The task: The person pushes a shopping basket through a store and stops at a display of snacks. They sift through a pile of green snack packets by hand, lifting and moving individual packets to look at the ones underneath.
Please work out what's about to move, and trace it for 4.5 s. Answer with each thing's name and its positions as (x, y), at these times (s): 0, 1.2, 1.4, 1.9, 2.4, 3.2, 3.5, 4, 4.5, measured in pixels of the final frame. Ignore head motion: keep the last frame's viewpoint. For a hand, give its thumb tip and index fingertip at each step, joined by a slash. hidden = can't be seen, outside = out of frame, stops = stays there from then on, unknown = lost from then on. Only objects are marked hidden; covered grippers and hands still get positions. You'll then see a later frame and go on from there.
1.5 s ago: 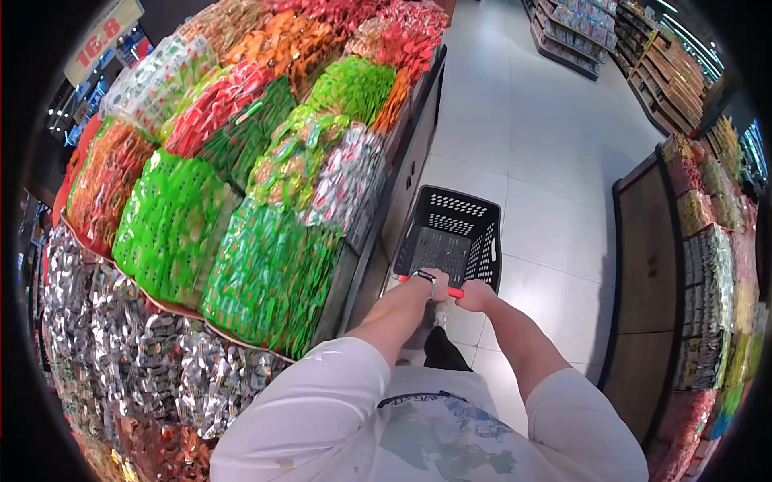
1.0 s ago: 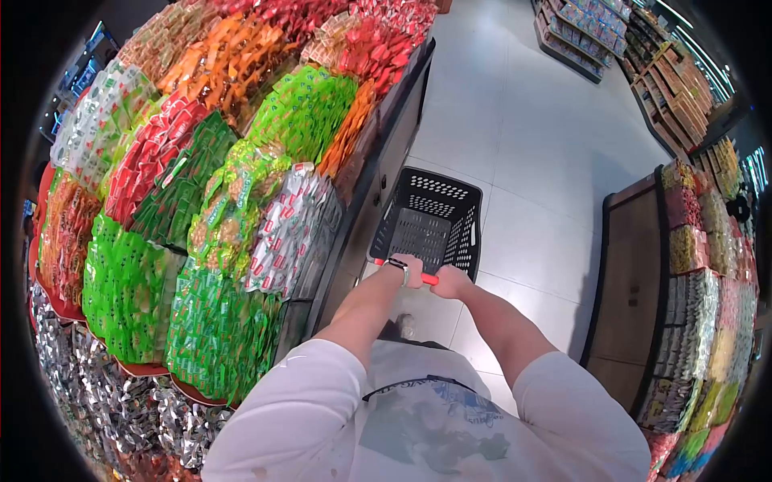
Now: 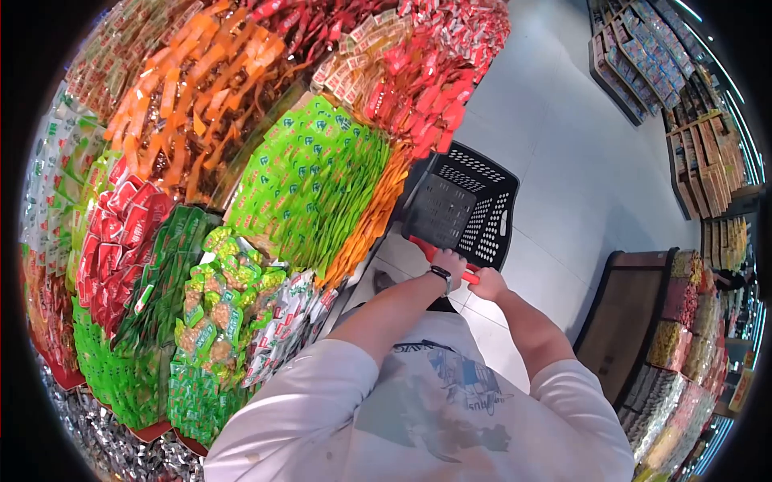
black shopping basket with red handle: (460, 205) (487, 155) (484, 173) stops
left hand: (455, 277)/(458, 263) (330, 155)/(316, 141) (340, 154)/(328, 142) (331, 167)/(315, 152) (311, 210)/(291, 192) (286, 228)/(259, 216) (269, 225)/(249, 214) (263, 223)/(258, 218) (265, 222)/(262, 219)
right hand: (471, 287)/(474, 285) (486, 168)/(490, 168) (475, 136)/(473, 136) (364, 112)/(350, 105) (359, 111)/(354, 111) (351, 151)/(331, 142) (308, 137)/(290, 131) (294, 146)/(289, 144) (281, 153)/(277, 153)

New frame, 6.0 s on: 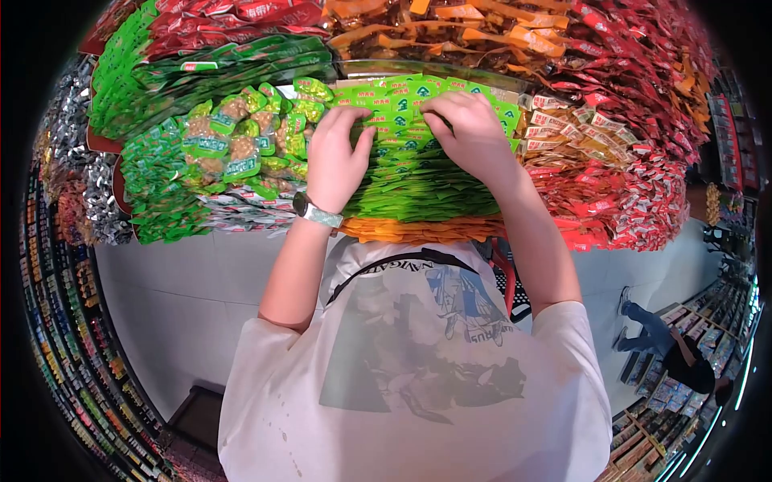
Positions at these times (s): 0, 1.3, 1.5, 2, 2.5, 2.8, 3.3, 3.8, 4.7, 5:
green snack packet: hidden hidden hidden hidden hidden hidden (360, 109) (362, 106) (375, 99) (372, 102)
left hand: (369, 128)/(365, 115) (356, 132)/(359, 119) (354, 127)/(356, 115) (358, 138)/(345, 106) (369, 136)/(342, 108) (373, 138)/(339, 105) (367, 140)/(344, 111) (371, 139)/(347, 111) (365, 134)/(352, 114) (365, 137)/(355, 117)
right hand: (428, 115)/(425, 113) (418, 102)/(412, 93) (418, 109)/(409, 100) (429, 121)/(414, 116) (385, 102)/(373, 90) (367, 97)/(355, 87) (360, 99)/(351, 95) (375, 83)/(336, 80) (396, 97)/(401, 89) (389, 90)/(388, 85)

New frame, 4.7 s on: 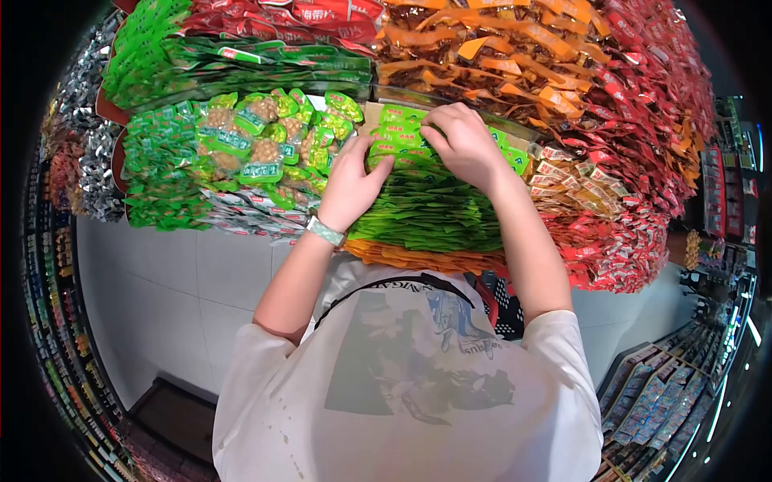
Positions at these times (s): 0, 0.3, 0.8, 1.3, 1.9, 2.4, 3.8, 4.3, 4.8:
left hand: (390, 161)/(379, 139) (389, 164)/(381, 142) (384, 165)/(382, 147) (385, 163)/(381, 146) (388, 164)/(385, 148) (390, 163)/(382, 144) (397, 166)/(385, 137) (405, 172)/(388, 128) (399, 180)/(378, 132)
right hand: (426, 131)/(429, 123) (420, 123)/(418, 117) (413, 129)/(405, 121) (413, 117)/(397, 114) (405, 120)/(391, 115) (414, 131)/(398, 110) (411, 125)/(400, 113) (416, 127)/(396, 106) (407, 131)/(401, 118)

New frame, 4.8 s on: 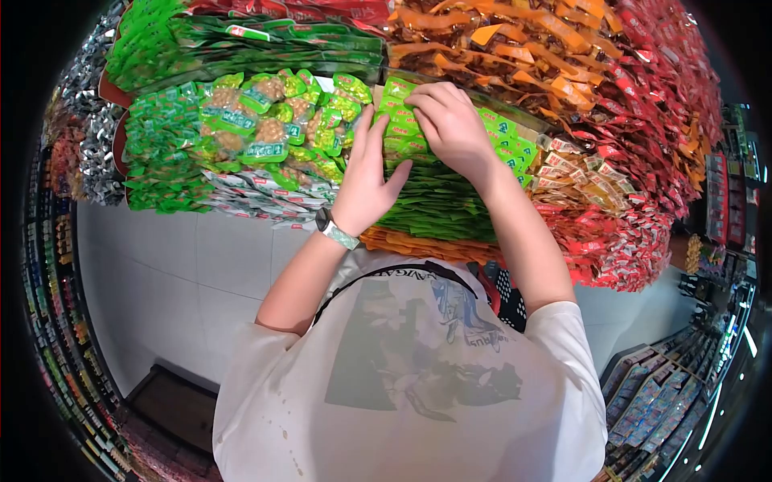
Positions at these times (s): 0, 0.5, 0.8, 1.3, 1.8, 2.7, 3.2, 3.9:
green snack packet: hidden hidden hidden hidden (422, 115) (433, 97) (418, 115) (428, 110)
left hand: (406, 163)/(387, 114) (402, 160)/(383, 116) (402, 160)/(382, 113) (402, 162)/(376, 117) (402, 165)/(378, 123) (402, 166)/(376, 125) (401, 167)/(378, 125) (408, 157)/(397, 110)
right hand: (417, 114)/(410, 101) (407, 112)/(396, 106) (410, 116)/(393, 100) (418, 111)/(406, 96) (433, 106)/(428, 101) (457, 102)/(449, 84) (437, 112)/(418, 98) (461, 115)/(453, 101)

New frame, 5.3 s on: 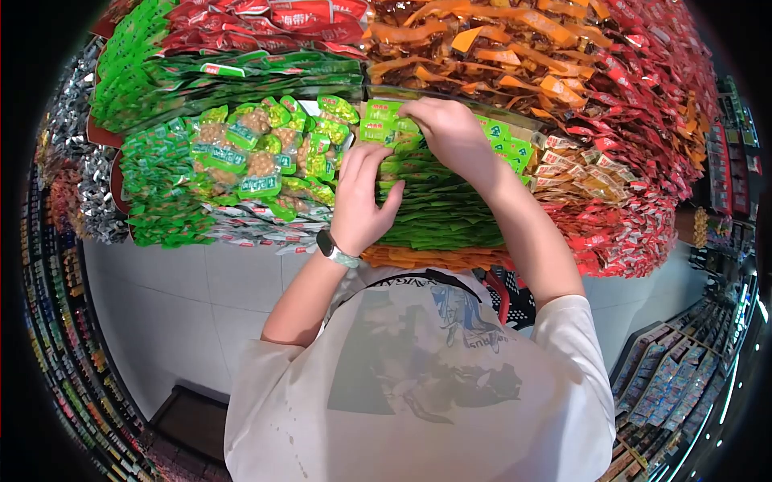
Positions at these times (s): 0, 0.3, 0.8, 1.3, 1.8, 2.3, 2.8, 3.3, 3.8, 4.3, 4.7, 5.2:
green snack packet: hidden hidden hidden hidden hidden hidden hidden hidden (404, 142) (450, 111) (423, 119) (409, 139)
left hand: (395, 183)/(390, 151) (400, 193)/(385, 143) (383, 195)/(369, 141) (386, 189)/(371, 145) (379, 184)/(367, 153) (379, 181)/(365, 155) (383, 179)/(379, 154) (385, 180)/(378, 156) (387, 186)/(382, 160) (389, 182)/(381, 161) stops
right hand: (415, 120)/(404, 112) (409, 116)/(408, 111) (396, 122)/(408, 118) (398, 126)/(399, 117) (396, 130)/(396, 125) (402, 113)/(396, 105) (421, 122)/(411, 114) (405, 116)/(396, 108) (417, 134)/(413, 123) (482, 107)/(477, 96) (453, 107)/(441, 97) (423, 136)/(417, 129)

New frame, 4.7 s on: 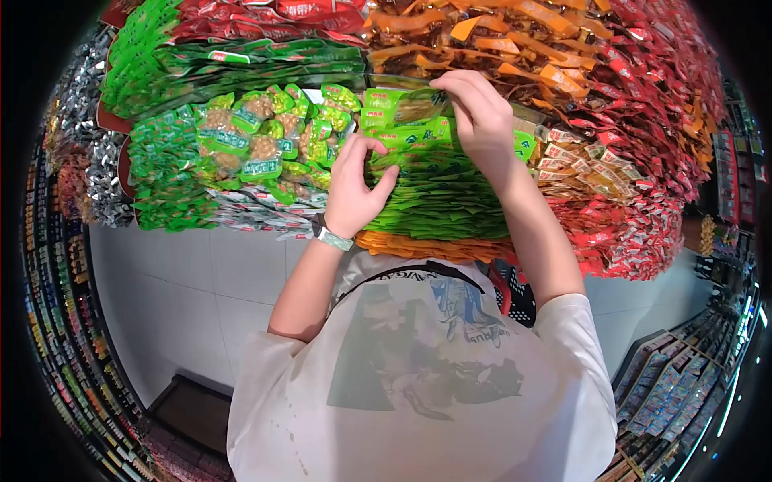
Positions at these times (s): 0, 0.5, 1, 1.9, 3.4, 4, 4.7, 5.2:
green snack packet: (421, 105) (410, 127) (397, 137) hidden hidden hidden hidden hidden
green snack packet: hidden hidden hidden hidden (407, 155) (433, 129) (416, 138) (398, 148)
left hand: (392, 168)/(380, 152) (393, 168)/(381, 151) (380, 170)/(372, 148) (390, 168)/(371, 146) (374, 158)/(375, 150) (367, 162)/(372, 153) (370, 169)/(368, 160) (373, 169)/(370, 142)
right hand: (451, 93)/(439, 83) (424, 125)/(418, 118) (419, 135)/(412, 127) (429, 136)/(425, 129) (422, 149)/(425, 143) (460, 109)/(454, 96) (432, 123)/(424, 112) (415, 150)/(411, 142)

